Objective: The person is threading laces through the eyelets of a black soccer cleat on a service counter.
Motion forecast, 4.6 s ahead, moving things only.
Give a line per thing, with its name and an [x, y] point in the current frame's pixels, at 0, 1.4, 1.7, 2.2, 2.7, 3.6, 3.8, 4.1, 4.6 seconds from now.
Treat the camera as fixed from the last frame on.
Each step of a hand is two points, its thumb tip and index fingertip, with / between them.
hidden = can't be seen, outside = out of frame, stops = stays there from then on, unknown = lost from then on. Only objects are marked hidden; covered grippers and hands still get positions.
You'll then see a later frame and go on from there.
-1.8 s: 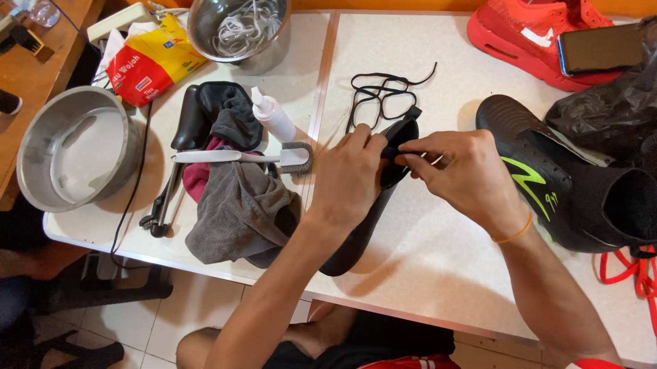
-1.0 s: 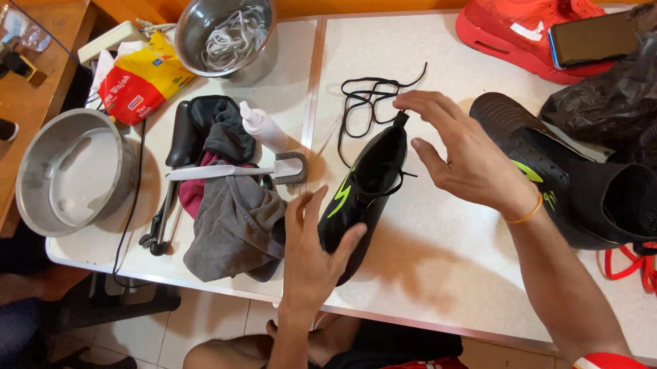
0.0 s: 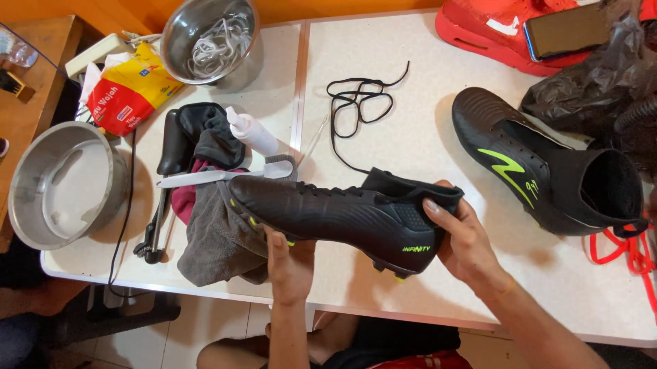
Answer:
black soccer cleat with green logo: [344, 217] [362, 207] [370, 186] [305, 82] [297, 83] [296, 71] stops
black shoelace: [359, 100] [359, 100] [359, 100] [359, 100] [359, 100] [359, 100] [359, 100] [365, 91] [415, 181]
left hand: [272, 231]/[275, 191] [311, 224]/[350, 190] [323, 310]/[332, 221] [350, 255]/[358, 244] [348, 255]/[357, 246] [351, 256]/[360, 249] [353, 255]/[362, 249] [355, 254]/[362, 247] [372, 216]/[371, 204]
right hand: [427, 203]/[422, 201] [370, 226]/[365, 208] [383, 196]/[363, 194] [318, 84]/[307, 87] [306, 72]/[301, 79] [336, 68]/[329, 66] [362, 110]/[359, 69] [373, 111]/[373, 116] [387, 207]/[386, 206]

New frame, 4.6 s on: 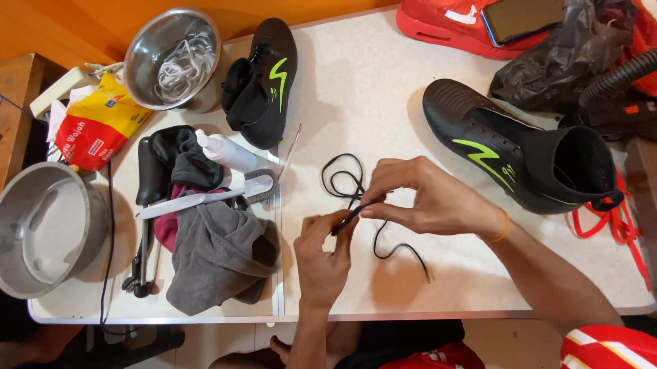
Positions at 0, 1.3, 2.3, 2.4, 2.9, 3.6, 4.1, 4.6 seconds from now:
black soccer cleat with green logo: [508, 152] [444, 172] [364, 172] [366, 171] [384, 160] [388, 163] [391, 160] [399, 167]
black shoelace: [356, 200] [360, 239] [299, 249] [300, 246] [376, 203] [380, 216] [398, 217] [388, 204]
left hand: [353, 222]/[350, 211] [280, 322]/[296, 328] [314, 279]/[337, 284] [334, 269]/[344, 271] [352, 214]/[358, 205] [362, 218]/[324, 231] [373, 232]/[376, 228] [371, 211]/[370, 209]
right hand: [362, 214]/[361, 213] [476, 188]/[499, 188] [378, 192]/[364, 184] [381, 198]/[365, 187] [374, 201]/[372, 184] [391, 193]/[375, 186] [387, 199]/[376, 188] [388, 192]/[378, 188]

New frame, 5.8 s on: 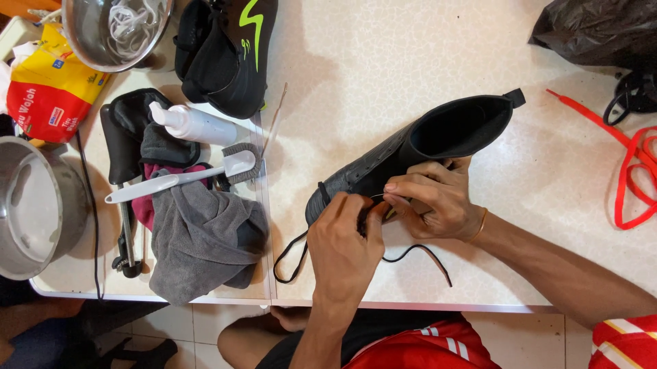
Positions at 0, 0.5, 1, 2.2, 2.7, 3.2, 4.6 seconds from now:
black soccer cleat with green logo: [400, 157] [415, 154] [408, 160] [423, 148] [415, 160] [416, 156] [424, 131]
black shoelace: [395, 256] [376, 257] [378, 260] [342, 193] hidden hidden [313, 210]
left hand: [378, 209]/[370, 203] [362, 201]/[381, 205] [378, 209]/[377, 207] outside unknown
right hand: [388, 191]/[384, 185] [391, 192]/[393, 186] [393, 190]/[391, 190] [415, 159]/[442, 176] [413, 175]/[442, 193] [409, 191]/[415, 188] [405, 163]/[414, 166]

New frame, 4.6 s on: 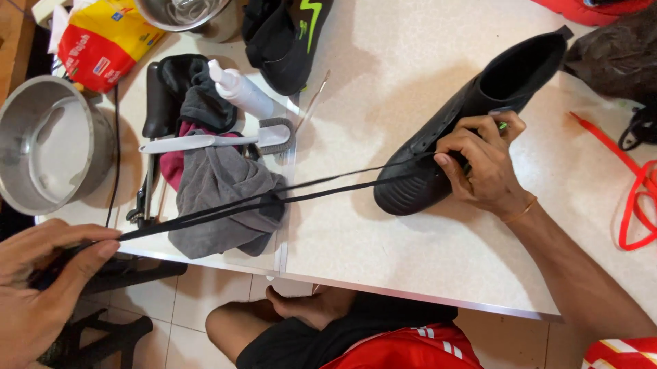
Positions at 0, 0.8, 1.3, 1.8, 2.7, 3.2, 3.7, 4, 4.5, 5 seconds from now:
black soccer cleat with green logo: [462, 125] [458, 131] [460, 132] [462, 131] [476, 122] [481, 126] [476, 127] [473, 128] [438, 149] [431, 141]
black shoelace: [344, 184] hidden hidden [397, 234] [388, 244] [404, 229] [409, 227] [407, 223] [367, 187] [361, 167]
right hand: [440, 151]/[445, 158] [438, 151]/[436, 125] [450, 134]/[453, 114] [453, 130]/[461, 113] [468, 163]/[463, 164] [499, 154]/[461, 149] [492, 148]/[458, 148] [489, 145]/[455, 147] [457, 166]/[427, 161] [451, 164]/[426, 138]

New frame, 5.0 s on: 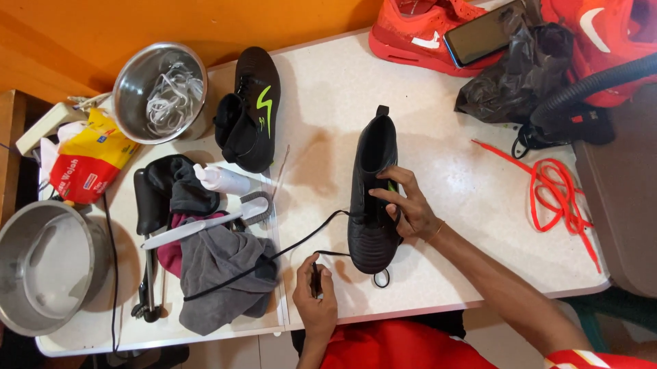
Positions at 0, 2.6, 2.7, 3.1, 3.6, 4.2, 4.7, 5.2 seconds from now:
black soccer cleat with green logo: [374, 195] [365, 180] [365, 179] [363, 178] [350, 194] stops
black shoelace: [331, 220] hidden [456, 256] [450, 254] [440, 260] [421, 247] [427, 251] [428, 254]
left hand: [324, 271]/[319, 258] [380, 223]/[359, 214] [376, 222]/[359, 214] [372, 235]/[352, 210] [368, 251]/[340, 221] [355, 246]/[367, 241] [352, 252]/[359, 246] [355, 257]/[366, 253]

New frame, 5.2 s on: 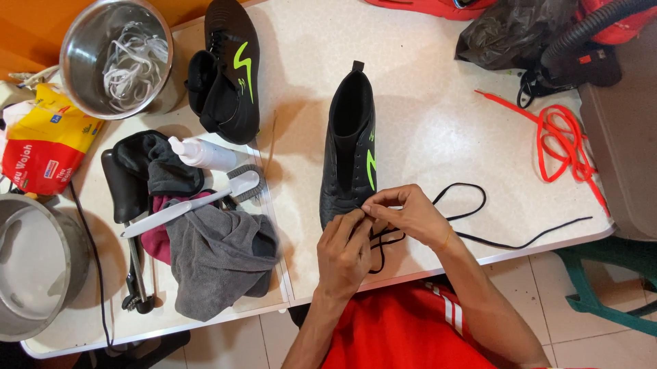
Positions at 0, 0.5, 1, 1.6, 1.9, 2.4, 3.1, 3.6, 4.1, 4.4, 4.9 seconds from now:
black soccer cleat with green logo: [350, 154] [354, 156] [350, 156] [357, 159] [358, 160] [363, 159] [363, 159] [367, 158] stops
black shoelace: [441, 213] [447, 218] [437, 221] [443, 219] [443, 222] [442, 221] [444, 223] [326, 200] [325, 212] [334, 224] [338, 191]
left hand: [362, 223]/[374, 217] [351, 210]/[350, 200] [345, 204]/[350, 195] [363, 213]/[368, 201] [363, 214]/[368, 202] [362, 201]/[368, 197] [373, 198]/[379, 195] [103, 245]/[104, 242] outside [281, 246]/[264, 227] [330, 195]/[329, 202]
right hand: [363, 211]/[358, 211] [369, 207]/[366, 207] [365, 204]/[368, 206] [381, 207]/[383, 209] [382, 208]/[385, 210] [378, 204]/[378, 204] [368, 212]/[382, 161] [363, 208]/[391, 164] [363, 206]/[392, 161] [366, 215]/[395, 161] [366, 220]/[386, 162]

